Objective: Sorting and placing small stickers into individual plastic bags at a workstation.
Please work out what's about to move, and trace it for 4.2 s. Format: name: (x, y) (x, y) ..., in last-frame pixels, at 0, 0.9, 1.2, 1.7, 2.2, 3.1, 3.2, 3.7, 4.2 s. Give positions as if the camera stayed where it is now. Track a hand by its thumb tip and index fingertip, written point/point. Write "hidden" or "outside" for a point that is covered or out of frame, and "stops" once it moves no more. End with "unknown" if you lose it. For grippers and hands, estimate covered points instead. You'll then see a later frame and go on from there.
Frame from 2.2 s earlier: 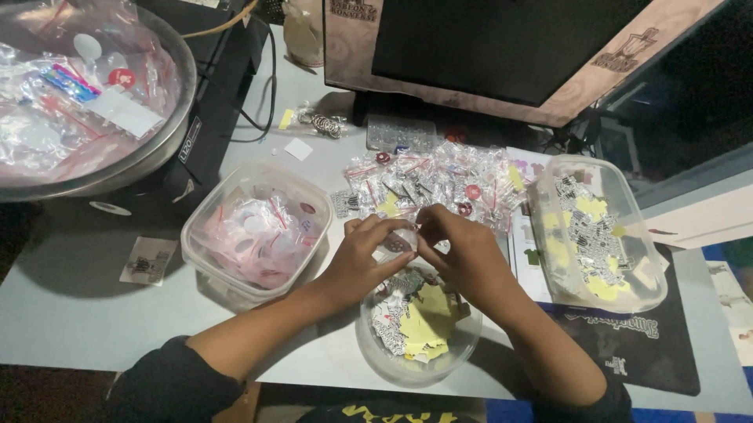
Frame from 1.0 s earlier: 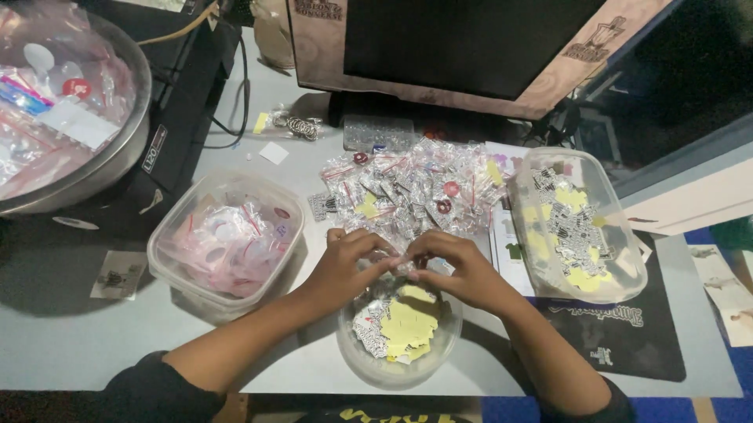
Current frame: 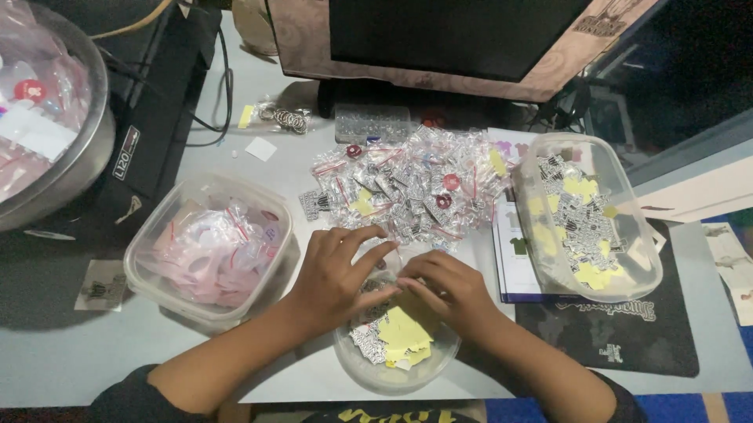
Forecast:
small zip bag with blue flower sticker: (386, 270) (379, 265) (376, 263) (372, 263) (377, 274) (389, 283) (392, 287) (402, 291) (403, 289)
left hand: (398, 285)/(393, 242) (392, 278)/(387, 249) (391, 277)/(386, 245) (388, 280)/(385, 245) (393, 294)/(390, 255) (403, 292)/(394, 260) (406, 299)/(400, 265) (406, 299)/(403, 272) (407, 300)/(407, 269)
right hand: (399, 283)/(400, 274) (417, 273)/(417, 263) (412, 307)/(407, 292) (420, 274)/(414, 267) (430, 275)/(422, 263) (404, 284)/(400, 263) (404, 291)/(398, 278) (403, 289)/(403, 272) (408, 290)/(412, 280)

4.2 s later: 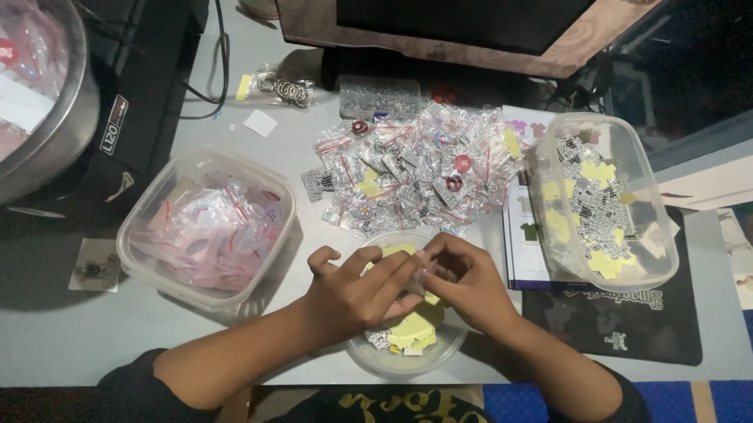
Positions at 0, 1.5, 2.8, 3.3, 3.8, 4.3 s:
small zip bag with blue flower sticker: (412, 278) (389, 262) (410, 281) (387, 260) stops
black-and-white shirt-shaped sticker with yellow backing: hidden (431, 239) (419, 277) hidden hidden hidden
left hand: (417, 292)/(417, 259) (404, 275)/(401, 233) (422, 305)/(423, 262) (405, 278)/(399, 228) (404, 276)/(400, 232) (404, 275)/(401, 236)
right hand: (416, 279)/(420, 268) (435, 254)/(443, 242) (410, 279)/(419, 265) (418, 278)/(414, 267) (422, 269)/(423, 258) (430, 258)/(428, 248)

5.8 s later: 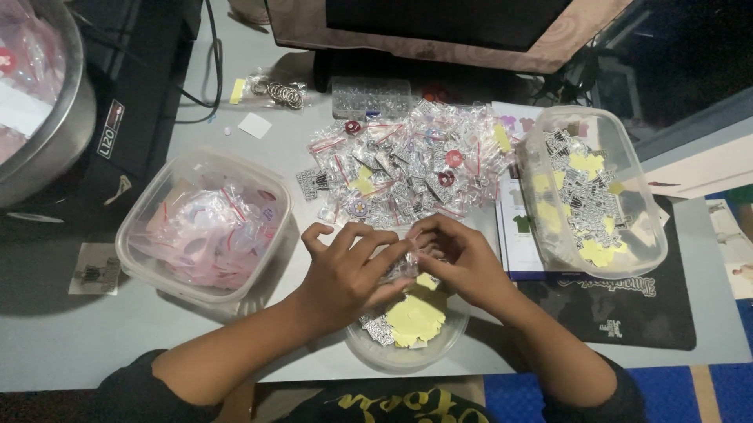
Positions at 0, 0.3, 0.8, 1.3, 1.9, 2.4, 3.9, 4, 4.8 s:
small zip bag with blue flower sticker: (401, 266) (390, 251) (390, 250) (390, 251) (402, 257) (398, 259) (400, 235) (398, 232) (484, 168)
left hand: (411, 276)/(408, 244) (389, 256)/(397, 224) (382, 249)/(389, 224) (386, 254)/(391, 229) (391, 256)/(394, 228) (390, 255)/(394, 233) (386, 257)/(387, 214) (384, 255)/(385, 211) (353, 284)/(362, 268)
right hand: (411, 259)/(408, 235) (417, 251)/(411, 241) (421, 248)/(406, 237) (415, 253)/(414, 241) (418, 258)/(411, 241) (415, 267)/(411, 249) (441, 223)/(425, 208) (426, 256)/(423, 225) (471, 158)/(484, 150)

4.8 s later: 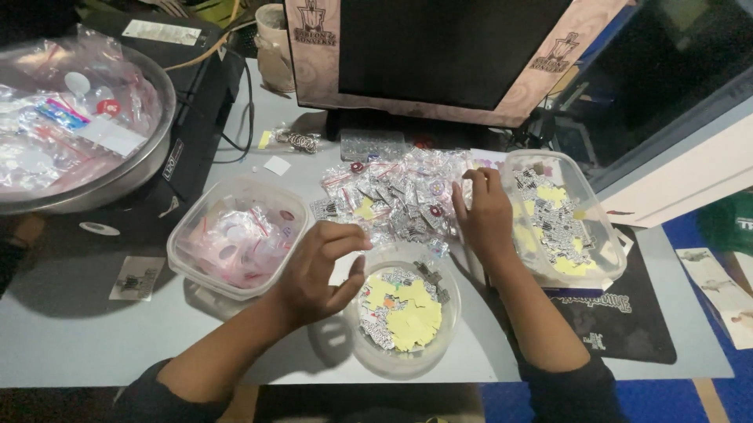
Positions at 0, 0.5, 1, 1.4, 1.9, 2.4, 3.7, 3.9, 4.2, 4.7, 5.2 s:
small zip bag with blue flower sticker: (466, 194) (438, 187) stops
small zip bag with dark red round sticker: hidden hidden hidden (232, 214) (223, 240) (349, 226) (400, 240) (398, 259) (402, 263) (408, 260) (401, 243)
left hand: (364, 260)/(372, 242) (260, 228)/(262, 214) (263, 224)/(264, 212) (247, 222)/(252, 213) (243, 255)/(240, 250) (332, 230)/(317, 232) (414, 256)/(401, 246) (409, 257)/(405, 252) (407, 253)/(409, 249) (410, 257)/(413, 256) (418, 258)/(412, 216)
right hand: (454, 183)/(464, 176) (441, 211)/(444, 208) (443, 209)/(444, 207) (440, 212)/(444, 206) (440, 211)/(444, 206) (432, 225)/(433, 217) (410, 248)/(411, 241) (407, 251)/(408, 244) (406, 256)/(411, 242) (409, 252)/(414, 250) (415, 247)/(431, 230)

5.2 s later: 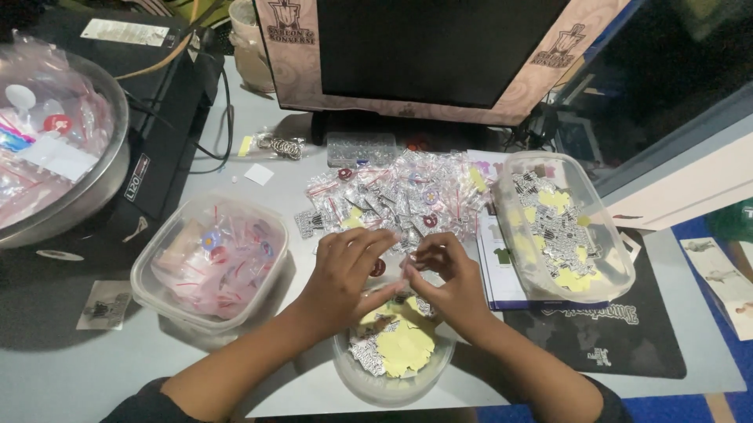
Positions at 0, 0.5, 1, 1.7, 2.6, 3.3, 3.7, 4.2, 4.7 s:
small zip bag with dark red round sticker: (386, 268) (389, 265) (381, 269) (379, 268) (382, 274) (397, 287) (394, 285) (393, 282) (383, 269)
left hand: (404, 285)/(397, 239) (385, 260)/(384, 258) (400, 288)/(394, 245) (396, 282)/(392, 246) (399, 290)/(394, 252) (409, 293)/(400, 265) (407, 292)/(400, 261) (407, 294)/(398, 261) (398, 281)/(392, 245)
right hand: (402, 270)/(419, 251) (404, 262)/(413, 253) (404, 263)/(401, 254) (414, 269)/(413, 256) (413, 259)/(416, 248) (403, 283)/(404, 273) (400, 282)/(405, 273) (406, 277)/(404, 268) (434, 293)/(421, 263)

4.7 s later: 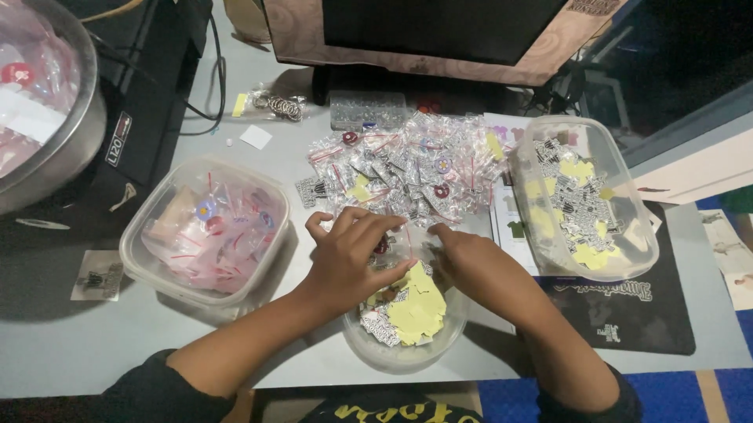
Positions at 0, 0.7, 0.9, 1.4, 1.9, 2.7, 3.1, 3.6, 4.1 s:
small zip bag with dark red round sticker: (393, 247) (393, 248) (395, 250) (397, 257) (408, 266) (408, 270) (410, 258) (410, 248) (414, 244)
black-and-white shirt-shaped sticker with yellow backing: hidden (437, 238) (435, 240) (419, 245) (417, 260) hidden hidden hidden hidden
left hand: (408, 259)/(403, 220) (406, 258)/(399, 225) (408, 260)/(403, 226) (415, 271)/(411, 232) (421, 281)/(422, 242) (425, 289)/(424, 243) (417, 277)/(419, 233) (401, 253)/(402, 234) (403, 253)/(405, 232)
right hand: (446, 271)/(432, 238) (436, 244)/(435, 227) (437, 248)/(433, 228) (423, 250)/(418, 230) (419, 261)/(415, 249) (422, 265)/(414, 255) (414, 256)/(397, 241) (411, 257)/(419, 250) (418, 250)/(424, 243)

